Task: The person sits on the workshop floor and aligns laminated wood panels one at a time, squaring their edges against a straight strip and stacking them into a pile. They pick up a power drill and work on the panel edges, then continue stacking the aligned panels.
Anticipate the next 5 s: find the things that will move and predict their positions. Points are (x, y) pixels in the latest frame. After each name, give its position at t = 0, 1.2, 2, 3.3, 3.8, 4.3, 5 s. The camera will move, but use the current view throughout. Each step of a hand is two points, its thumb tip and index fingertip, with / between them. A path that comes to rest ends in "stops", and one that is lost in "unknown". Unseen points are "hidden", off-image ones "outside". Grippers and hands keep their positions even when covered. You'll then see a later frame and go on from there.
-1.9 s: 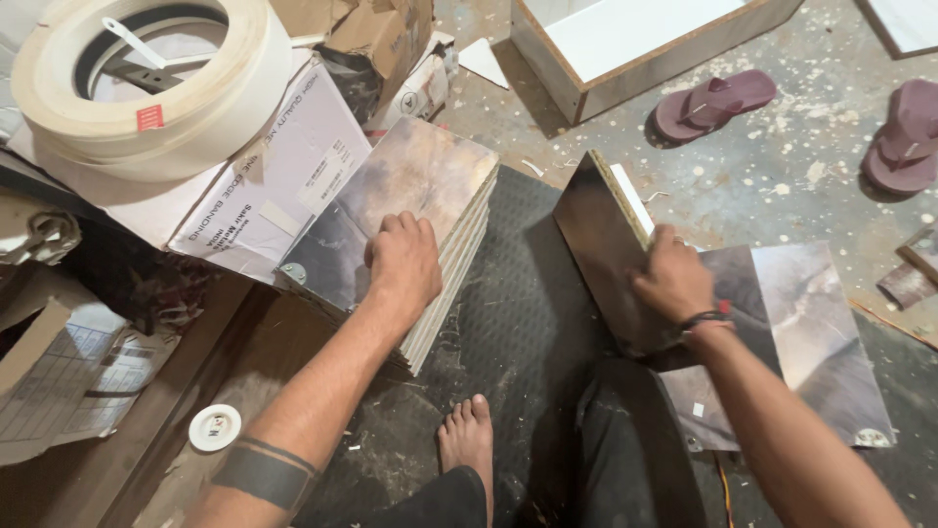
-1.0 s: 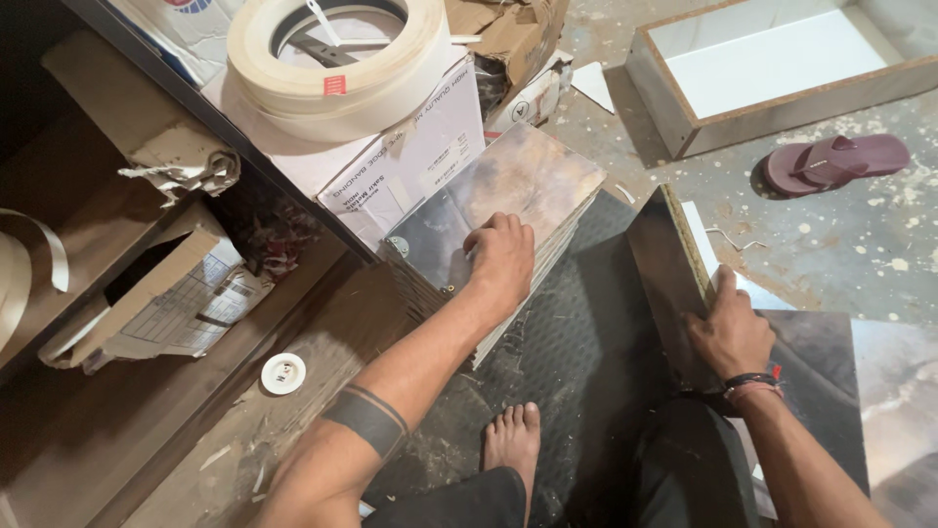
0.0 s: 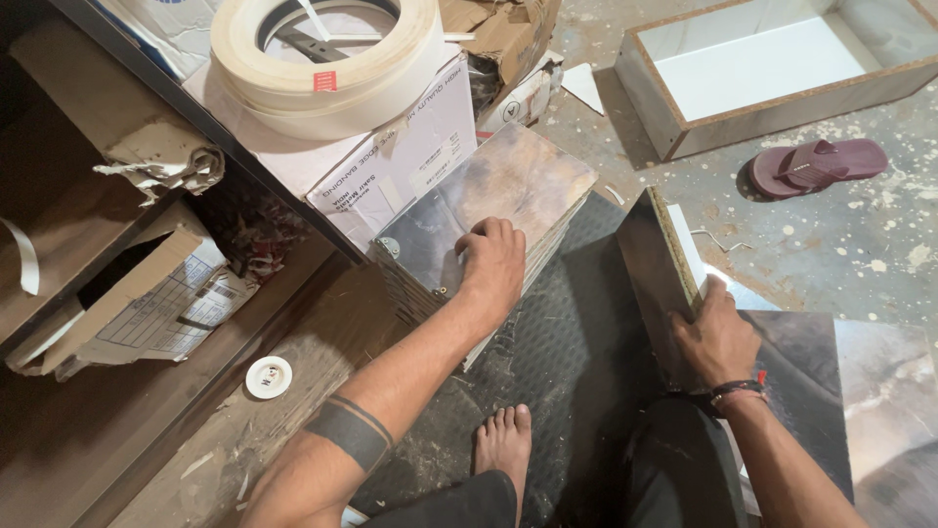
hinged marble-pattern panel pair: (663, 286) (671, 296) (651, 329) (644, 326) (641, 320) (648, 319) (694, 339)
left hand: (502, 271)/(492, 238) (579, 280)/(585, 243) (592, 259)/(626, 219) (654, 333)/(665, 329) (641, 316)/(648, 319) (661, 329)/(689, 319) (656, 350)/(706, 310)
right hand: (673, 317)/(711, 282) (703, 349)/(739, 317) (670, 412)/(739, 388) (688, 408)/(750, 370) (674, 405)/(766, 364) (689, 402)/(751, 366) (760, 408)/(835, 390)

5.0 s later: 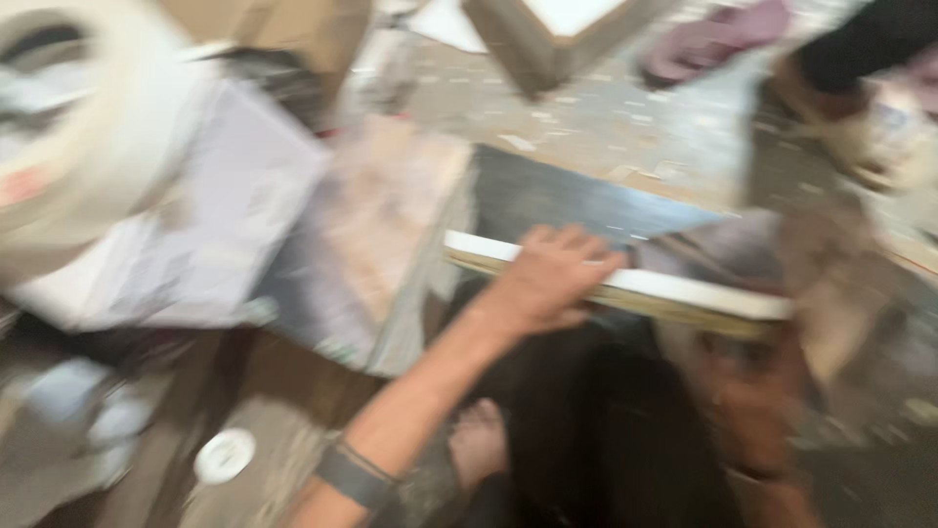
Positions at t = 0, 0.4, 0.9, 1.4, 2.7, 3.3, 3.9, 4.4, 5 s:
hinged marble-pattern panel pair: (613, 293) (549, 237) (368, 242) (324, 241) (317, 251) stops
hinged marble-pattern panel pair with white sticker: (718, 271) (718, 271) (718, 271) (718, 271) (663, 291) (813, 309) (841, 300) (615, 312) (610, 310)
left hand: (584, 312)/(618, 257) (522, 220)/(465, 149) (321, 195)/(307, 183) (408, 282)/(369, 220) (560, 377)/(555, 330) (574, 402)/(576, 366) (585, 412)/(589, 380) (536, 323)/(515, 262) (523, 325)/(497, 264)
right hand: (701, 338)/(766, 302) (629, 286)/(624, 264) (412, 209)/(423, 227) (396, 219)/(459, 267) (689, 324)/(735, 299) (873, 300)/(907, 280) (861, 316)/(904, 284) (624, 327)/(607, 283) (688, 351)/(737, 282)

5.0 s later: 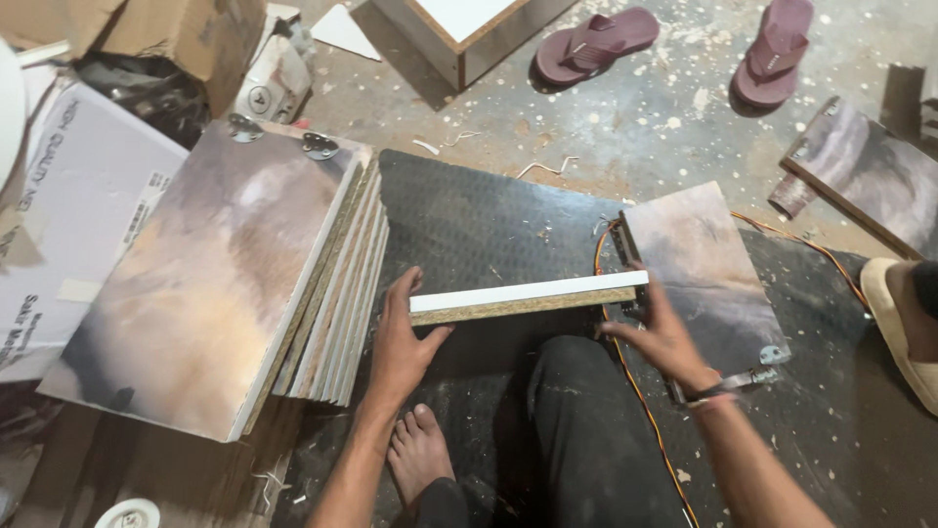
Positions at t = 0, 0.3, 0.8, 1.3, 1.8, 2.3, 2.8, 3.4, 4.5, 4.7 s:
hinged marble-pattern panel pair with white sticker: (528, 301) (528, 303) (532, 298) (532, 299) (543, 290) (272, 317) (210, 283) (216, 267) (179, 262) (179, 268)
left hand: (449, 328)/(416, 270) (448, 333)/(418, 274) (458, 335)/(425, 275) (447, 332)/(431, 291) (447, 339)/(415, 313) (166, 417)/(182, 397) (111, 387)/(131, 391) (125, 375)/(113, 374) (272, 363)/(216, 314) (275, 347)/(218, 311)
right hand: (603, 330)/(635, 261) (603, 319)/(637, 263) (628, 309)/(642, 272) (634, 304)/(645, 269) (629, 277)/(634, 263) (402, 142)/(397, 135) (288, 121)/(302, 109) (276, 126)/(307, 111) (386, 126)/(380, 126) (506, 197)/(497, 193)

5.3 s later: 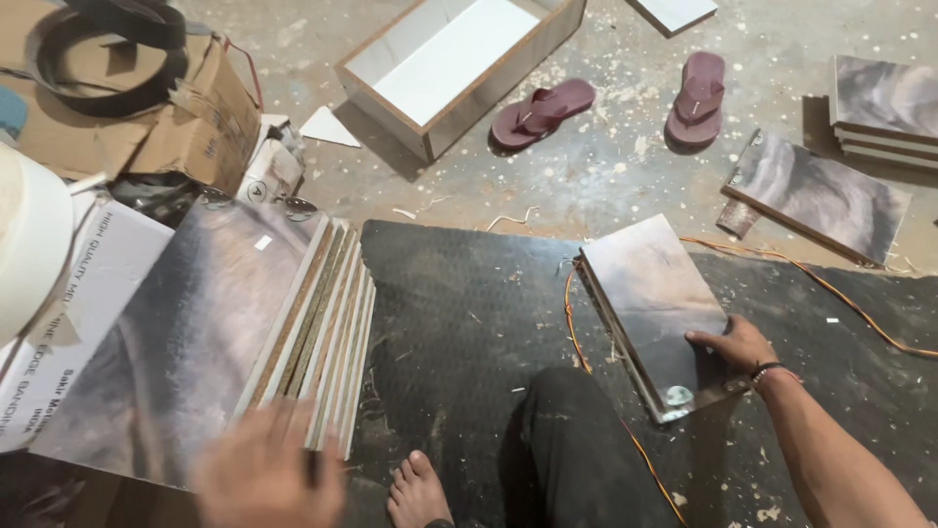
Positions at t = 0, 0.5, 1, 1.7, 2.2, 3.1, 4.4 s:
hinged marble-pattern panel pair: (663, 315) (666, 322) (652, 313) (556, 228) (99, 436) (86, 356) (134, 339)
left hand: (331, 427)/(306, 397) (422, 462)/(416, 440) (440, 464)/(438, 445) (449, 409)/(431, 361) (148, 495)/(122, 441) (13, 440)/outside (142, 465)/(119, 443)
right hand: (684, 334)/(722, 321) (678, 345)/(715, 362) (661, 328)/(680, 320) (636, 280)/(643, 238) (363, 372)/(360, 338) (245, 398)/(295, 393) (291, 238)/(332, 168)

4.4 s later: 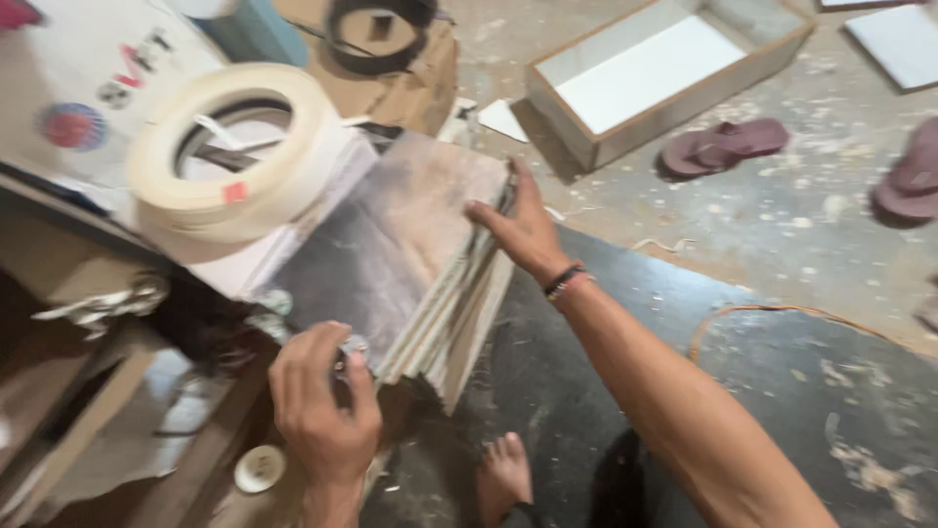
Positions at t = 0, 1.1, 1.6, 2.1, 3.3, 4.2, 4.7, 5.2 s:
hinged marble-pattern panel pair: (388, 249) (382, 257) (375, 263) (404, 216) stops
left hand: (354, 351)/(344, 328) (329, 367)/(334, 357) (386, 373)/(369, 345) (697, 303)/(688, 232) outside/(934, 354) outside outside outside
right hand: (473, 207)/(520, 155) (472, 229)/(515, 169) (467, 232)/(503, 180) (709, 248)/(696, 191) outside outside outside outside

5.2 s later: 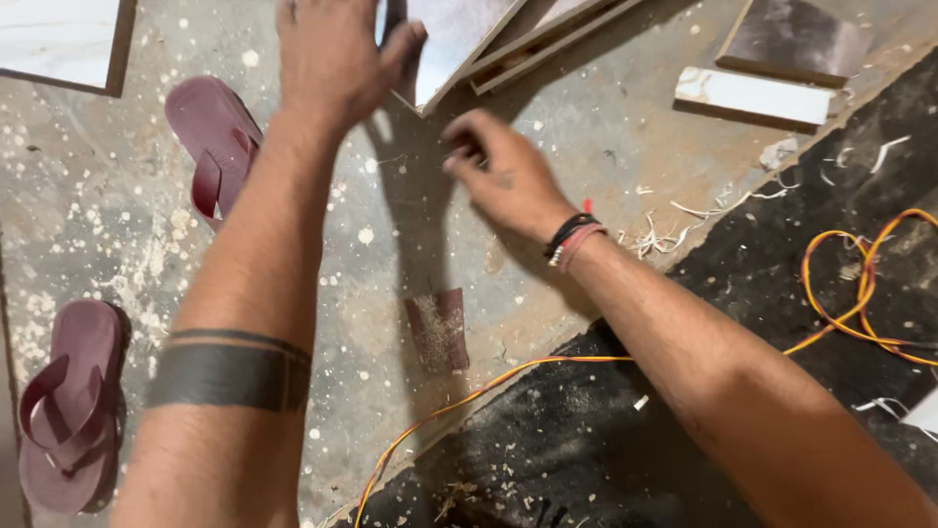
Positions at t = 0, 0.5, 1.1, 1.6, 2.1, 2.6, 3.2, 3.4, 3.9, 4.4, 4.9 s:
small marble-pattern panel with hinges: (447, 37) (481, 34) (520, 31) (562, 67) (500, 231) outside outside outside outside outside outside
stack of small hinged marble-pattern panels: (550, 37) (550, 37) outside outside (589, 124) (382, 424) outside outside outside outside outside
right hand: (454, 165)/(457, 135) (520, 152)/(563, 97) (575, 137)/(623, 90) (664, 118)/(625, 116) (544, 255)/(564, 209) outside/(433, 474) outside outside outside outside outside/(281, 513)

